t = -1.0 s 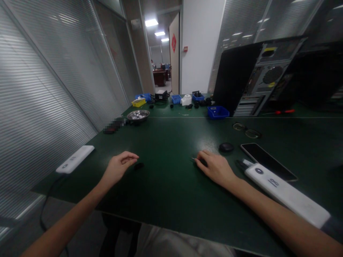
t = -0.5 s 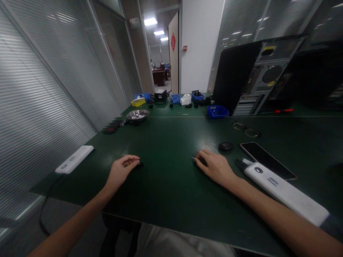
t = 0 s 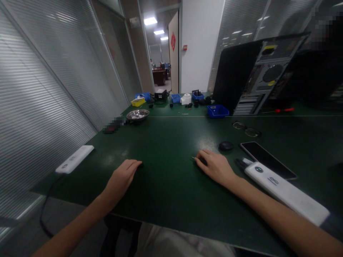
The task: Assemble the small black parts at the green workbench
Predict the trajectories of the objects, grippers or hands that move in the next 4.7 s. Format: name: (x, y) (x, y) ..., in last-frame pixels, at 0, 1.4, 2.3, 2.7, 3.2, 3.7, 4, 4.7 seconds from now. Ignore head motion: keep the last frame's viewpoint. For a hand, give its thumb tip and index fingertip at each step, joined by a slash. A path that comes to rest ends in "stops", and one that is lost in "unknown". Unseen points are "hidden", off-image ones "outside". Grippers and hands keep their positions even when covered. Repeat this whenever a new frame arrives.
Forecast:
small black plastic part: (140, 165) (186, 160) (188, 163) (188, 163) (184, 163) (183, 163) (188, 163) (110, 140)
left hand: (136, 168)/(142, 164) (185, 161)/(186, 161) (188, 164)/(192, 162) (188, 165)/(193, 163) (188, 164)/(194, 163) (187, 164)/(196, 156) (188, 165)/(195, 163) (111, 141)/(112, 139)

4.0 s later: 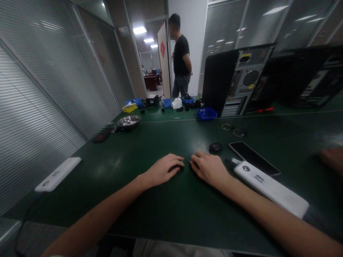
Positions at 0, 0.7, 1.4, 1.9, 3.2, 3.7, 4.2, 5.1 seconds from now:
small black-handled screwdriver: (194, 163) (193, 165) (193, 165) (193, 165) (189, 170) (190, 169) (192, 166) (258, 217)
small black plastic part: (179, 168) (99, 150) (95, 151) (96, 152) (178, 170) (178, 171) (173, 171) (146, 152)
left hand: (179, 170)/(186, 168) (100, 151)/(101, 149) (95, 151)/(97, 150) (95, 152)/(93, 153) (179, 172)/(182, 170) (179, 172)/(182, 170) (178, 171)/(187, 163) (147, 154)/(150, 150)
right hand: (192, 163)/(195, 165) (191, 163)/(194, 166) (191, 163)/(194, 166) (191, 164)/(194, 165) (184, 170)/(187, 170) (184, 171)/(186, 171) (187, 165)/(190, 166) (221, 228)/(217, 243)

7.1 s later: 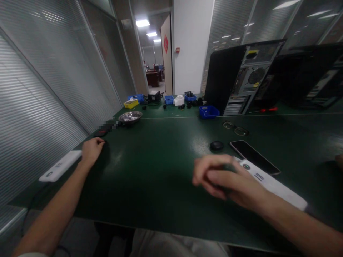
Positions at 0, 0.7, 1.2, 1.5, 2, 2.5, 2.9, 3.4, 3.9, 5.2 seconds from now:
small black-handled screwdriver: (224, 168) (194, 168) (193, 169) (194, 169) (192, 169) (191, 168) (192, 168) (192, 169) (193, 165) (197, 161)
small black plastic part: (103, 142) (177, 167) (177, 167) (178, 167) (178, 168) (179, 168) (180, 169) (180, 169) (174, 170) hidden
left hand: (106, 142)/(104, 142) (177, 170)/(179, 167) (177, 169)/(181, 166) (177, 169)/(181, 166) (177, 169)/(182, 166) (179, 170)/(184, 168) (179, 170)/(184, 168) (180, 171)/(185, 169) (178, 171)/(189, 163) unknown
right hand: (212, 178)/(195, 180) (189, 167)/(187, 168) (188, 168)/(188, 170) (189, 168)/(189, 169) (188, 167)/(188, 168) (187, 168)/(187, 168) (187, 168)/(187, 168) (187, 168)/(186, 169) (190, 164)/(191, 165) (193, 161)/(195, 162)

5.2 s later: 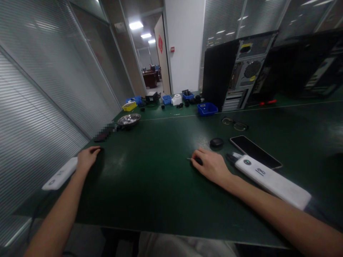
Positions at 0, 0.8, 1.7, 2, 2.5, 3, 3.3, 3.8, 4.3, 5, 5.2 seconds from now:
small black-handled screwdriver: (197, 160) (196, 161) (196, 161) (196, 161) (196, 160) (196, 160) (193, 162) (193, 169) (190, 171) (194, 164) (195, 163)
small black plastic part: hidden (99, 150) (99, 150) (100, 148) (99, 151) (111, 149) (173, 166) (175, 171) (177, 173) (180, 174) (180, 173)
right hand: (193, 160)/(195, 161) (193, 160)/(194, 160) (193, 161)/(193, 159) (193, 161)/(192, 159) (193, 160)/(193, 159) (192, 160)/(192, 160) (188, 164)/(187, 163) (188, 170)/(189, 171) (184, 171)/(184, 172) (191, 164)/(192, 164) (191, 164)/(192, 164)

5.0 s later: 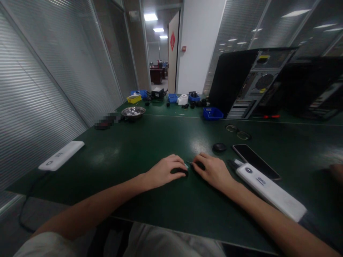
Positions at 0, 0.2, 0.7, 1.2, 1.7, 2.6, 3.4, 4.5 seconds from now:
small black plastic part: (184, 172) (184, 171) (103, 136) (100, 135) (101, 136) (183, 166) (181, 166) (177, 168)
left hand: (185, 176)/(189, 172) (183, 174)/(188, 172) (107, 137)/(107, 134) (102, 136)/(103, 133) (102, 136)/(101, 135) (183, 168)/(185, 168) (181, 166)/(185, 165) (182, 169)/(192, 163)

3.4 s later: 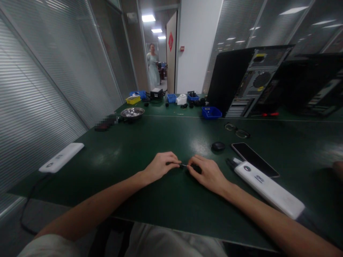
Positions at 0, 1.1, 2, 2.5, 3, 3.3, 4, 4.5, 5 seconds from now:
small black plastic part: (180, 166) (176, 168) (123, 136) (101, 137) (101, 137) (104, 137) (183, 165) stops
left hand: (180, 166)/(184, 165) (181, 169)/(190, 162) (124, 138)/(126, 136) (103, 137)/(102, 135) (102, 137)/(102, 137) (106, 137)/(105, 136) (181, 166)/(183, 166) (181, 166)/(185, 164) (182, 167)/(187, 165)
right hand: (190, 167)/(190, 168) (192, 164)/(192, 165) (195, 163)/(196, 163) (194, 163)/(195, 164) (195, 163)/(195, 164) (194, 163)/(195, 164) (193, 164)/(193, 165) (192, 165)/(192, 166) (189, 166)/(189, 168)

